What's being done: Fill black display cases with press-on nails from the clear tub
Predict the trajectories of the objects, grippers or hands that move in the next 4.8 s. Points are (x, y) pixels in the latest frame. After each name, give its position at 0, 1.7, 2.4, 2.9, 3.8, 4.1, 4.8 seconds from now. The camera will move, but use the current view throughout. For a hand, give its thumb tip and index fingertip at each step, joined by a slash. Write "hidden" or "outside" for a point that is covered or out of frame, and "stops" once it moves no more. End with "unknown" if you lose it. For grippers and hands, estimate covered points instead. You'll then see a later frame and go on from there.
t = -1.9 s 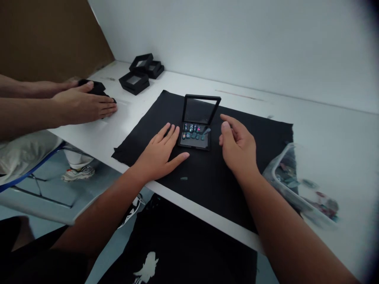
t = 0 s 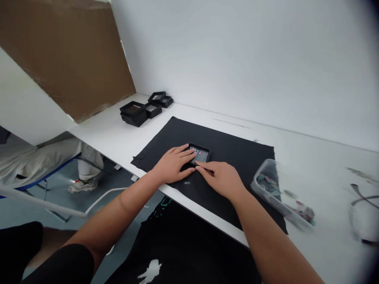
black display case with nails: (198, 155) (109, 121) hidden hidden (116, 113) stops
empty black display case: (133, 109) (133, 109) (133, 109) (133, 109) (146, 113) (147, 111) (225, 144)
left hand: (195, 170)/(197, 154) (122, 125)/(115, 122) unknown
right hand: (199, 167)/(194, 164) (196, 167)/(194, 170) (196, 168)/(193, 169) (198, 169)/(194, 169) (197, 169)/(194, 169) (197, 170)/(194, 169) (223, 149)/(223, 153)

